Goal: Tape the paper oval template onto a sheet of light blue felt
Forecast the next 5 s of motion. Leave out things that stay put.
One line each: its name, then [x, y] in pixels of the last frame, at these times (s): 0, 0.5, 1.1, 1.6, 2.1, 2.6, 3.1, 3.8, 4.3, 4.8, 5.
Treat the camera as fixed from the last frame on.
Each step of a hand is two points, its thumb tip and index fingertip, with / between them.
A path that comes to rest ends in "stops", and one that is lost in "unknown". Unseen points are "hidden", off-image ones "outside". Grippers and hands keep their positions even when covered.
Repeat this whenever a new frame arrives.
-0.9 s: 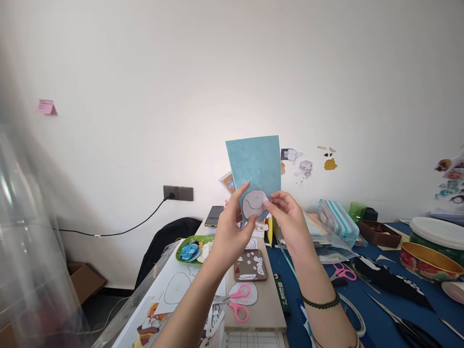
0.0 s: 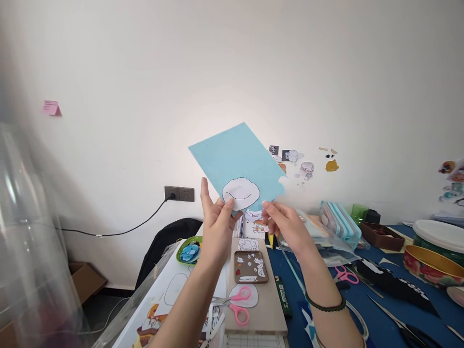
light blue felt sheet: [238, 168] [242, 162] [244, 165] [249, 165] [248, 168] [248, 176] [243, 174] [261, 234] [258, 254] [255, 259] [257, 259]
white paper oval template: [241, 193] [252, 199] [256, 199] [258, 200] [256, 200] [255, 201] [251, 206] [254, 262] [247, 283] [242, 288] [244, 288]
left hand: [234, 196]/[208, 177] [238, 196]/[241, 207] [255, 210]/[251, 202] [259, 213]/[251, 201] [257, 213]/[249, 198] [257, 214]/[246, 195] [262, 215]/[249, 198] [259, 266]/[254, 249] [247, 266]/[248, 282] [257, 283]/[244, 270] [255, 280]/[247, 274]
right hand: [264, 202]/[268, 219] [264, 201]/[264, 213] [269, 199]/[267, 208] [257, 210]/[259, 213] [259, 207]/[258, 210] [259, 207]/[259, 204] [264, 204]/[261, 216] [284, 249]/[276, 249] [273, 281]/[266, 279] [269, 290]/[266, 293] [270, 286]/[266, 282]

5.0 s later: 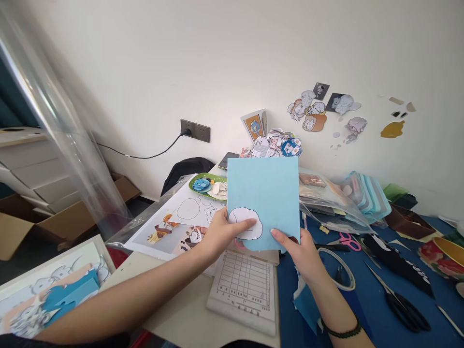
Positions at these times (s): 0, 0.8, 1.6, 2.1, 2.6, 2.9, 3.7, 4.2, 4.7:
light blue felt sheet: [263, 203] [252, 196] [248, 197] [252, 198] [262, 208] [261, 206] [259, 212] [255, 197] [260, 199]
white paper oval template: [245, 223] [267, 223] [265, 222] [268, 228] [257, 242] [255, 236] [245, 230] [249, 225] [260, 231]
left hand: [258, 220]/[250, 214] [254, 215]/[252, 218] [252, 214]/[248, 215] [255, 219]/[248, 227] [255, 221]/[253, 238] [251, 214]/[248, 236] [237, 200]/[244, 208] [248, 211]/[248, 215] [251, 212]/[256, 218]
right hand: [272, 228]/[268, 224] [275, 222]/[270, 232] [292, 216]/[278, 227] [297, 225]/[302, 206] [275, 235]/[265, 227] [266, 235]/[265, 221] [286, 218]/[289, 210] [269, 230]/[267, 228] [271, 222]/[279, 205]

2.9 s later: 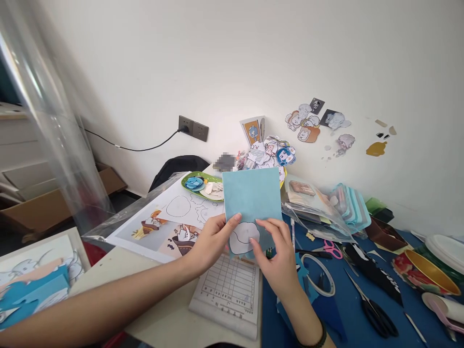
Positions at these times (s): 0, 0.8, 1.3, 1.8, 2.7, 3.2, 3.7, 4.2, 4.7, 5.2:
light blue felt sheet: [252, 209] [250, 214] [247, 200] [252, 202] [255, 196] [257, 199] [257, 204] [256, 213] [247, 217] [256, 219]
white paper oval template: [244, 238] [235, 232] [239, 227] [249, 234] [256, 231] [260, 236] [256, 240] [249, 239] [252, 237] [300, 220]
left hand: [243, 215]/[238, 237] [230, 201]/[236, 210] [239, 212]/[239, 217] [243, 213]/[247, 220] [251, 223]/[253, 239] [252, 227]/[254, 241] [251, 227]/[251, 241] [248, 218]/[243, 237] [242, 211]/[240, 230] [241, 214]/[237, 225]
right hand: [255, 238]/[255, 224] [275, 222]/[279, 215] [258, 232]/[256, 231] [261, 225]/[269, 209] [267, 231]/[263, 217] [272, 232]/[273, 227] [271, 230]/[270, 226] [262, 233]/[263, 239] [270, 235]/[270, 238] [306, 221]/[308, 218]

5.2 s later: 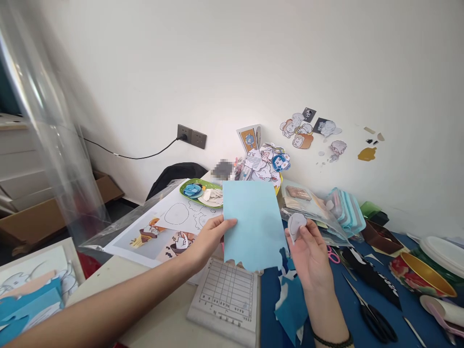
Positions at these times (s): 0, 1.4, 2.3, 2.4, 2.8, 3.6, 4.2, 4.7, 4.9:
light blue felt sheet: [254, 225] [259, 217] [259, 213] [260, 214] stops
white paper oval template: [297, 225] [278, 225] [263, 236] [263, 236] [261, 236] [263, 239] stops
left hand: [239, 220]/[236, 231] [246, 234]/[251, 224] [244, 237]/[250, 220] [245, 235]/[250, 221] [244, 236]/[252, 218] [254, 252]/[255, 218] stops
right hand: [302, 226]/[304, 223] [293, 226]/[293, 221] [261, 246]/[269, 224] [261, 246]/[268, 224] [259, 247]/[266, 224] [261, 244]/[271, 221] [270, 237]/[275, 222] [269, 241]/[275, 223] [270, 241]/[275, 223]

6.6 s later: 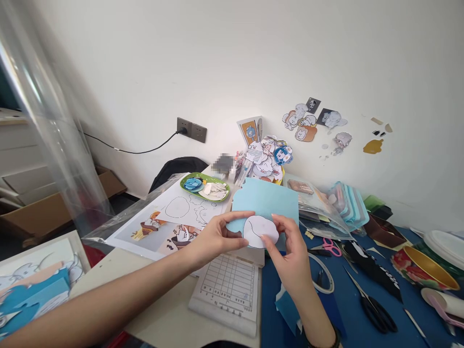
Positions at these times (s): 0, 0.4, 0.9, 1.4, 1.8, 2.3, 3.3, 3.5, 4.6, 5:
light blue felt sheet: [264, 208] [265, 209] [265, 210] [263, 210] [267, 202] [275, 206] stops
white paper oval template: [261, 232] [261, 233] [261, 233] [260, 232] [256, 218] [263, 227] [261, 228] [262, 228] [259, 224] [260, 224]
left hand: [252, 243]/[255, 214] [252, 245]/[256, 216] [252, 245]/[255, 216] [252, 244]/[255, 214] [249, 233]/[246, 202] [249, 232]/[253, 208] [253, 235]/[250, 202] [252, 234]/[250, 203] [248, 233]/[253, 219] [254, 241]/[255, 219]
right hand: [267, 235]/[270, 218] [272, 233]/[272, 219] [273, 233]/[271, 220] [270, 233]/[270, 217] [270, 248]/[273, 262] [266, 229]/[264, 247] [279, 228]/[266, 236] [262, 231]/[259, 240] [259, 242]/[255, 253] [260, 245]/[254, 252]

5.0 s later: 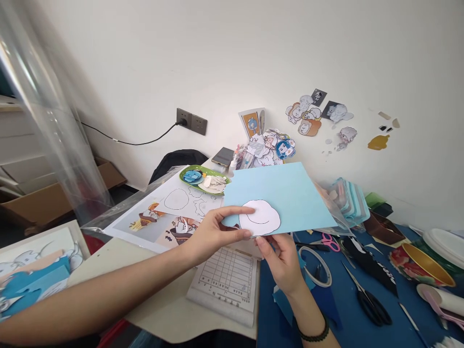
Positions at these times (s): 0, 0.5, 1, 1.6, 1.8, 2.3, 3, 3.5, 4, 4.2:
light blue felt sheet: [277, 198] [276, 199] [276, 200] [278, 198] [274, 205] [280, 203] [262, 285] [258, 289] [255, 285] [259, 287]
white paper oval template: [260, 217] [259, 219] [259, 219] [257, 227] [255, 229] [254, 228] hidden hidden hidden hidden
left hand: [254, 234]/[255, 212] [253, 235]/[255, 214] [253, 234]/[255, 214] [248, 218]/[242, 215] [248, 215]/[242, 216] [244, 220]/[239, 213] [243, 236]/[239, 236] [240, 235]/[232, 239] [243, 233]/[238, 235] [245, 235]/[254, 233]
right hand: [259, 238]/[253, 245] [263, 237]/[250, 245] [265, 236]/[250, 248] [259, 241]/[250, 250] [253, 244]/[245, 246] [254, 240]/[248, 251] [275, 236]/[269, 232] [279, 242]/[275, 247] [281, 247]/[276, 249] [285, 247]/[272, 244]

